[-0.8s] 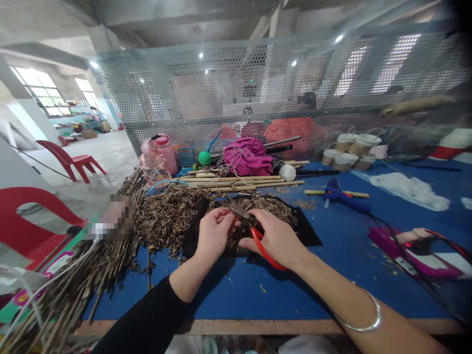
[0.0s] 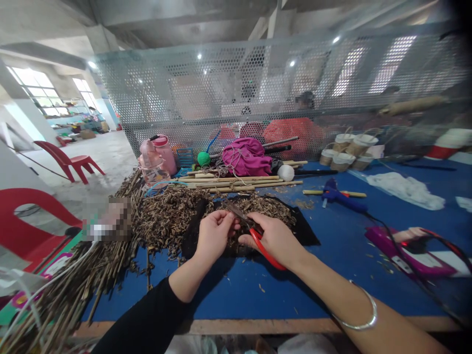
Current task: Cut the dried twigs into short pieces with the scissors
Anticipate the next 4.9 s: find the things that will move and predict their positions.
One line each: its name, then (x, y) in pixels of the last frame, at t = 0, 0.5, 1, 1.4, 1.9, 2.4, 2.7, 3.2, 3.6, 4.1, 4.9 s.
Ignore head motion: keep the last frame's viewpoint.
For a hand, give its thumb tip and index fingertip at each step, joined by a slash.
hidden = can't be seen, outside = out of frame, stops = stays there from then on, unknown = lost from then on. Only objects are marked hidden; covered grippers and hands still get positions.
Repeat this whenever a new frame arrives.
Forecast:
scissors with red and yellow handles: (254, 232) (256, 235) (257, 235) (261, 229) (276, 217) (274, 220) (276, 231) (267, 235) stops
thin dried twig: hidden hidden hidden hidden hidden (177, 175) (215, 183) (229, 203) (226, 205) (223, 205) (229, 212)
left hand: (236, 213)/(236, 218) (232, 214)/(236, 217) (232, 214)/(237, 220) (233, 215)/(233, 225) (192, 189)/(189, 190) (178, 172)/(176, 172) (212, 181)/(208, 180) (229, 206)/(227, 205) (226, 205)/(223, 205) (223, 207)/(222, 205) (229, 214)/(227, 214)
right hand: (242, 235)/(245, 222) (242, 239)/(244, 226) (242, 244)/(243, 222) (246, 233)/(247, 219) (261, 218)/(261, 205) (259, 219)/(258, 206) (276, 215)/(251, 227) (258, 213)/(251, 237) (262, 213)/(249, 240) (259, 214)/(250, 244) (257, 215)/(254, 243)

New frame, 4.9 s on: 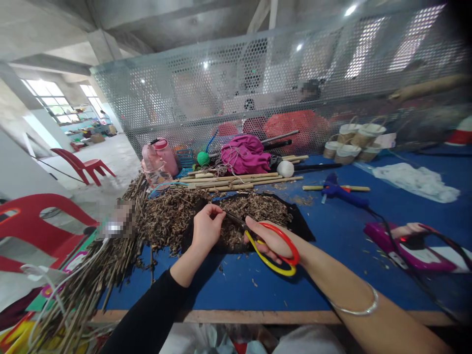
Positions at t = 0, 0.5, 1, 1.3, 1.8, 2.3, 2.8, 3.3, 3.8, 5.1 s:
scissors with red and yellow handles: (259, 236) (271, 210) (275, 209) (262, 226) (256, 235) (262, 226) (274, 208) (269, 215) (258, 237) (261, 225)
thin dried twig: hidden hidden (232, 180) (228, 190) (220, 207) hidden hidden hidden hidden hidden
left hand: (223, 213)/(222, 214) (231, 187)/(229, 182) (231, 181)/(231, 185) (227, 189)/(227, 194) (220, 214)/(224, 214) (217, 213)/(218, 202) (225, 196)/(215, 193) (220, 193)/(218, 195) (222, 208)/(221, 211) (224, 218)/(220, 205)
right hand: (247, 215)/(246, 241) (274, 191)/(254, 207) (276, 190)/(257, 208) (259, 205)/(248, 226) (243, 226)/(248, 244) (255, 209)/(248, 227) (277, 194)/(260, 205) (270, 200)/(257, 212) (242, 244)/(246, 233) (254, 209)/(248, 220)

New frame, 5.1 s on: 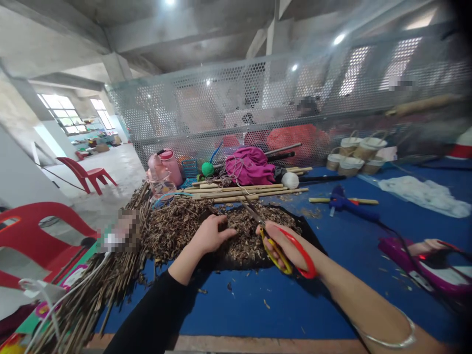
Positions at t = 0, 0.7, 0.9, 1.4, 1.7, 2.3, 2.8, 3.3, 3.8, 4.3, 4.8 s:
scissors with red and yellow handles: (273, 239) (304, 262) (273, 258) (265, 252) (281, 251) (266, 251) (280, 254) (310, 281) (320, 287) stops
left hand: (232, 230)/(226, 216) (229, 230)/(233, 231) (231, 230)/(235, 233) (232, 232)/(236, 235) (220, 221)/(225, 215) (231, 243)/(235, 238) (224, 238)/(232, 231) (223, 208)/(223, 207) (249, 199)/(253, 199) (253, 199)/(255, 202) (238, 203)/(243, 206)
right hand: (265, 221)/(258, 233) (284, 231)/(280, 266) (256, 232)/(261, 264) (248, 231)/(257, 257) (263, 226)/(266, 259) (248, 225)/(255, 261) (265, 231)/(267, 265) (318, 257)/(280, 269) (326, 278)/(289, 281) (314, 285)/(300, 298) (320, 285)/(292, 276)

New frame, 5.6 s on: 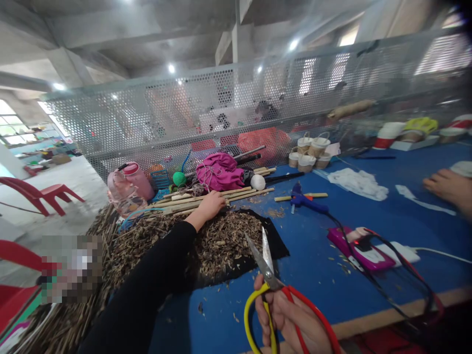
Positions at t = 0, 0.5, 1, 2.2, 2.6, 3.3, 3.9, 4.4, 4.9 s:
scissors with red and yellow handles: (279, 294) (280, 297) (274, 298) (247, 269) (245, 268) (269, 275) (251, 272) (275, 273) (275, 272)
right hand: (276, 296)/(257, 287) (275, 297)/(253, 284) (276, 287)/(250, 289) (227, 248)/(239, 272) (231, 244)/(234, 272) (251, 245)/(254, 277) (231, 245)/(242, 282) (255, 241)/(259, 277) (256, 244)/(261, 277)

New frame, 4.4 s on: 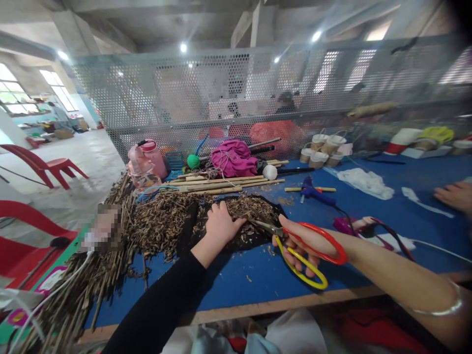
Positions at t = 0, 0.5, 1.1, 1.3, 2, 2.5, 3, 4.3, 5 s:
scissors with red and yellow handles: (293, 242) (293, 242) (271, 237) (262, 235) (272, 234) (270, 238) (256, 232) (253, 239) (288, 240)
left hand: (245, 219)/(225, 205) (245, 213)/(225, 204) (227, 221)/(226, 214) (222, 226)/(232, 221) (226, 226)/(225, 207) (228, 239)/(228, 216) (224, 233)/(230, 230) (220, 227)/(223, 225) (191, 236)/(187, 227)
right hand: (277, 215)/(276, 246) (277, 217)/(276, 247) (258, 217)/(261, 243) (245, 220)/(252, 242) (257, 215)/(262, 238) (257, 215)/(260, 249) (240, 219)/(249, 241) (237, 221)/(244, 243) (280, 218)/(269, 244)

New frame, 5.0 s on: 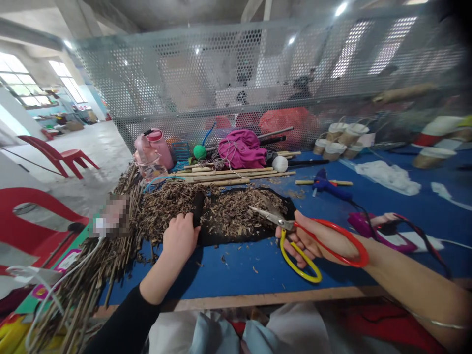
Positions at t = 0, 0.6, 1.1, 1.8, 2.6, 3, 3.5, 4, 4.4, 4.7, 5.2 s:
scissors with red and yellow handles: (301, 234) (298, 235) (295, 239) (272, 240) (279, 248) (311, 215) (319, 214) stops
pile of short-cut twig pieces: (240, 211) (240, 211) (240, 211) (240, 211) (240, 211) (252, 212) (247, 207) (244, 204) (250, 207) (250, 208) (245, 210)
left hand: (197, 226)/(193, 218) (237, 234)/(232, 237) (239, 233)/(242, 235) (237, 216)/(236, 217) (239, 219)/(229, 217) (233, 212)/(217, 200) (237, 193)/(232, 187) (227, 194)/(229, 189) (243, 221)/(225, 195) (254, 229)/(233, 189) (219, 188)/(215, 184)
right hand: (291, 211)/(278, 237) (285, 218)/(282, 246) (282, 226)/(286, 247) (254, 245)/(259, 235) (262, 247)/(268, 241) (311, 215)/(314, 212) (238, 218)/(239, 191) (237, 210)/(235, 205) (258, 199)/(260, 185) (247, 189)/(244, 185) (254, 203)/(254, 185)

